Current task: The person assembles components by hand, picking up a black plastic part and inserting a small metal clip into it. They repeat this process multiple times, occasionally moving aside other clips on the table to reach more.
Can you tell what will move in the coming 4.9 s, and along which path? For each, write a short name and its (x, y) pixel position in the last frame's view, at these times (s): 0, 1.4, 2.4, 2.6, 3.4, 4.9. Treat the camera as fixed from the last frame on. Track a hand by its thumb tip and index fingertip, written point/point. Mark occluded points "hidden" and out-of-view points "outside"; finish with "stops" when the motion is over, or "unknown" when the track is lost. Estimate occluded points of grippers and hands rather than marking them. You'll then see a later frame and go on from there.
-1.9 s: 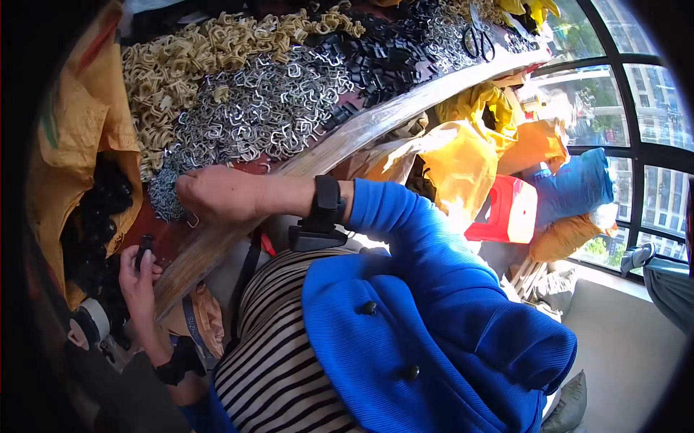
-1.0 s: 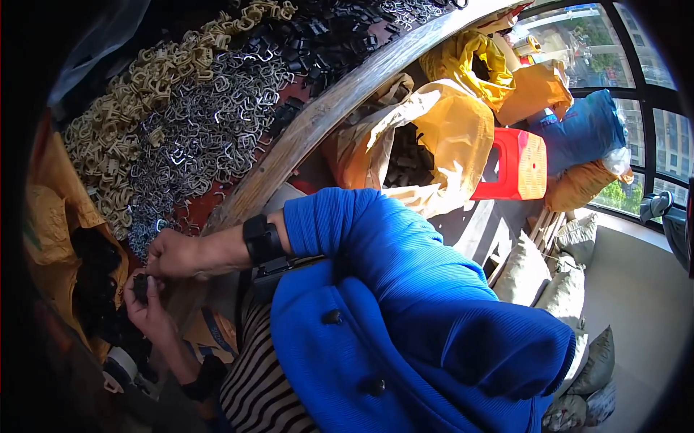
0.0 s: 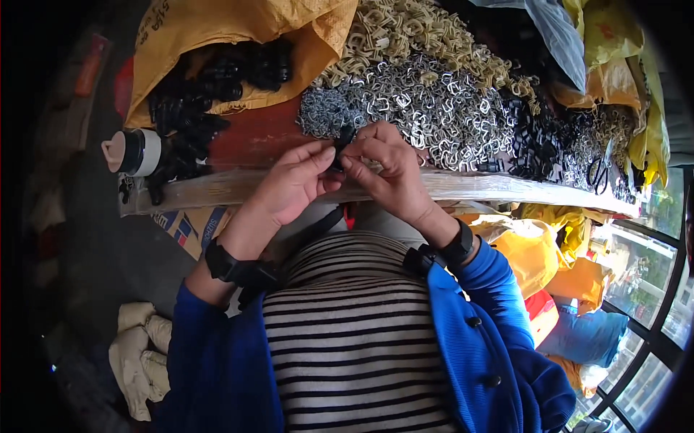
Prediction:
black plastic plug body: (340, 149) hidden (362, 134) (354, 130) (369, 146) (367, 144)
silver metal clip: hidden hidden (379, 134) (375, 144) (375, 151) (366, 150)
right hand: (348, 162)/(351, 157) (454, 121)/(456, 118) (389, 136)/(384, 142) (383, 144)/(380, 151) (383, 157)/(387, 152) (438, 79)/(441, 70)

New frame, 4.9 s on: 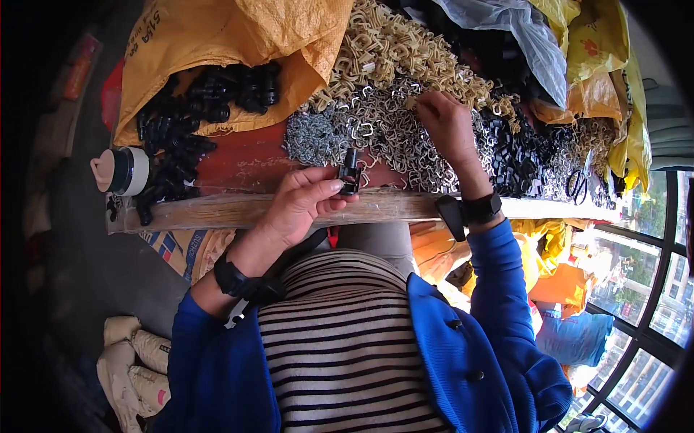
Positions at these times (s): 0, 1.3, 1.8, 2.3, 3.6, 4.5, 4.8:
black plastic plug body: (349, 173) (359, 184) (346, 184) (358, 181) (366, 174) (355, 174) (354, 154)
beige plastic clip: (412, 104) (359, 187) (345, 190) (358, 187) hidden (352, 177) (351, 160)
left hand: (334, 185)/(349, 179) (341, 190)/(354, 183) (341, 189)/(350, 185) (350, 183)/(361, 179) (352, 184)/(362, 177) (348, 171)/(356, 166) (348, 157)/(354, 152)
right hand: (418, 105)/(422, 96) (367, 183)/(371, 183) (445, 155)/(447, 152) (492, 158)/(500, 156) (369, 189)/(376, 174) (508, 58)/(512, 47) (491, 82)/(495, 62)

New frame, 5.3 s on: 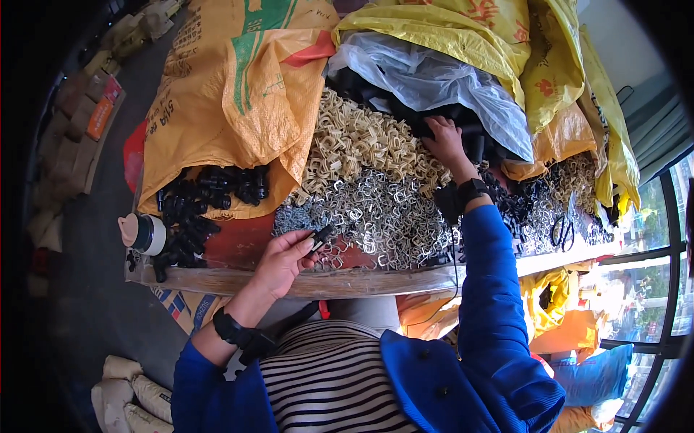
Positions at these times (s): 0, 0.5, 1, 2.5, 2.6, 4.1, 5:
black plastic plug body: (318, 239) (315, 227) (321, 263) hidden hidden (328, 263) (332, 270)
beige plastic clip: (314, 245) (312, 232) (323, 260) hidden hidden hidden hidden
black plastic sleeve: (425, 129) (418, 142) (342, 262) hidden hidden hidden hidden
left hand: (308, 242)/(316, 235) (303, 230)/(311, 222) (324, 265)/(330, 253) (249, 191)/(243, 173) (249, 189)/(245, 173) (318, 266)/(332, 261) (320, 268)/(338, 267)
right hand: (425, 140)/(426, 120) (422, 141)/(420, 129) (340, 245)/(336, 242) (487, 325)/(491, 324) (487, 322)/(491, 321) (332, 275)/(335, 271) (362, 270)/(360, 264)

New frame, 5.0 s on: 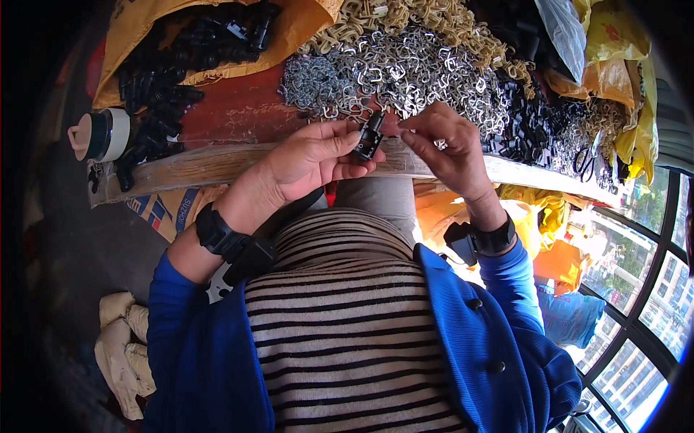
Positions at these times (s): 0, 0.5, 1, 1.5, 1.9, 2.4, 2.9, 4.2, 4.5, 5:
black plastic plug body: (369, 137) (370, 133) (366, 128) (366, 109) (356, 103) (364, 113) (371, 127) (383, 76) (389, 103) (396, 125)
silver metal clip: hidden hidden (458, 95) (408, 103) (372, 116) (380, 117) hidden hidden hidden hidden
beige plastic clip: hidden hidden hidden hidden hidden hidden hidden (407, 77) (403, 100) (396, 129)
left hand: (353, 133)/(375, 134) (356, 130)/(373, 133) (349, 124)/(366, 126) (344, 112)/(362, 110) (333, 105)/(357, 101) (341, 113)/(363, 113) (354, 133)/(372, 126) (372, 77)/(379, 79) (376, 104)/(386, 105) (387, 123)/(394, 126)
right hand: (409, 141)/(408, 133) (458, 107)/(462, 104) (461, 95)/(459, 102) (410, 108)/(408, 96) (382, 116)/(379, 106) (390, 118)/(394, 121) (383, 141)/(389, 135) (416, 70)/(413, 74) (415, 96)/(412, 104) (409, 120)/(411, 121)

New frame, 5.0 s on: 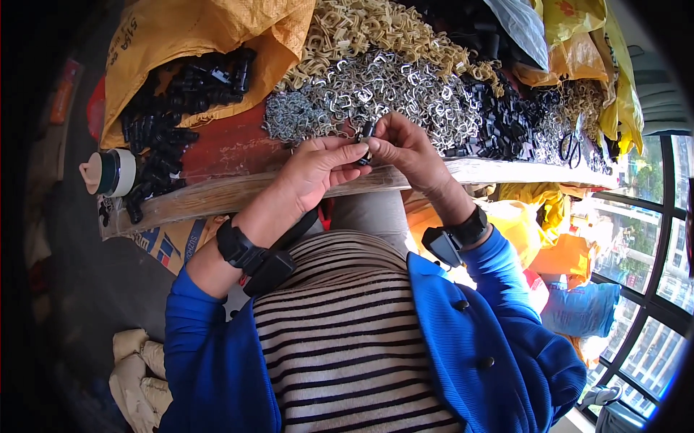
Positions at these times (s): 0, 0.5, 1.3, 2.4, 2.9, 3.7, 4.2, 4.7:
black plastic plug body: (365, 144) (376, 130) (365, 130) (382, 110) (363, 117) (338, 154) (351, 151) hidden
beige plastic clip: (367, 147) (378, 135) (367, 137) (379, 112) (356, 116) (339, 150) hidden hidden
black plastic sleeve: hidden hidden hidden (498, 46) (457, 65) (363, 153) (367, 150) (391, 178)
left hand: (356, 144)/(365, 145) (370, 133)/(377, 136) (359, 137)/(366, 133) (373, 116)/(380, 117) (357, 120)/(365, 113) (342, 152)/(348, 144) (354, 145)/(361, 141) (374, 159)/(375, 144)
right hand: (375, 137)/(379, 138) (473, 89)/(477, 85) (433, 104)/(427, 100) (486, 47)/(503, 45) (463, 72)/(471, 62) (367, 146)/(358, 132) (371, 127)/(363, 121) (398, 210)/(355, 151)

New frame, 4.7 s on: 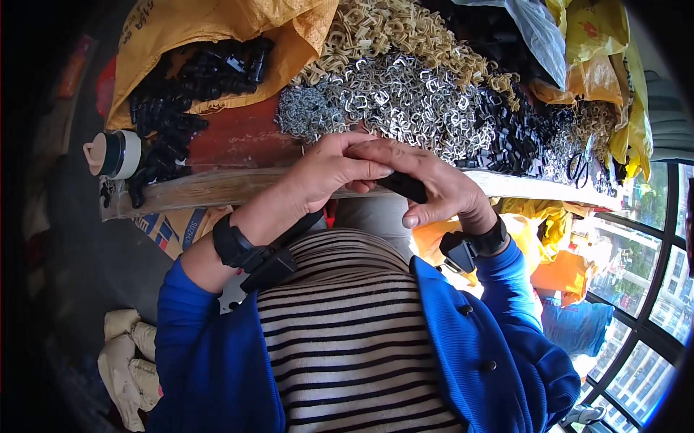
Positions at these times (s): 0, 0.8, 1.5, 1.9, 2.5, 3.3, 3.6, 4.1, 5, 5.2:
black plastic plug body: hidden hidden (323, 142) (315, 139) (304, 142) (290, 148) (285, 154) (307, 138) (337, 167) (340, 180)
left hand: (388, 164)/(390, 148) (192, 124)/(195, 105) (308, 136)/(330, 126) (306, 139)/(329, 134) (323, 155)/(324, 136) (314, 147)/(312, 141) (308, 149)/(309, 144) (307, 142)/(318, 131) (325, 164)/(343, 158) (334, 175)/(349, 172)
right hand: (409, 219)/(370, 154) (487, 245)/(494, 247) (375, 125)/(372, 119) (381, 126)/(384, 125) (332, 141)/(330, 148) (324, 141)/(323, 149) (320, 148)/(321, 156) (332, 148)/(330, 145) (347, 182)/(349, 174) (350, 189)/(351, 180)

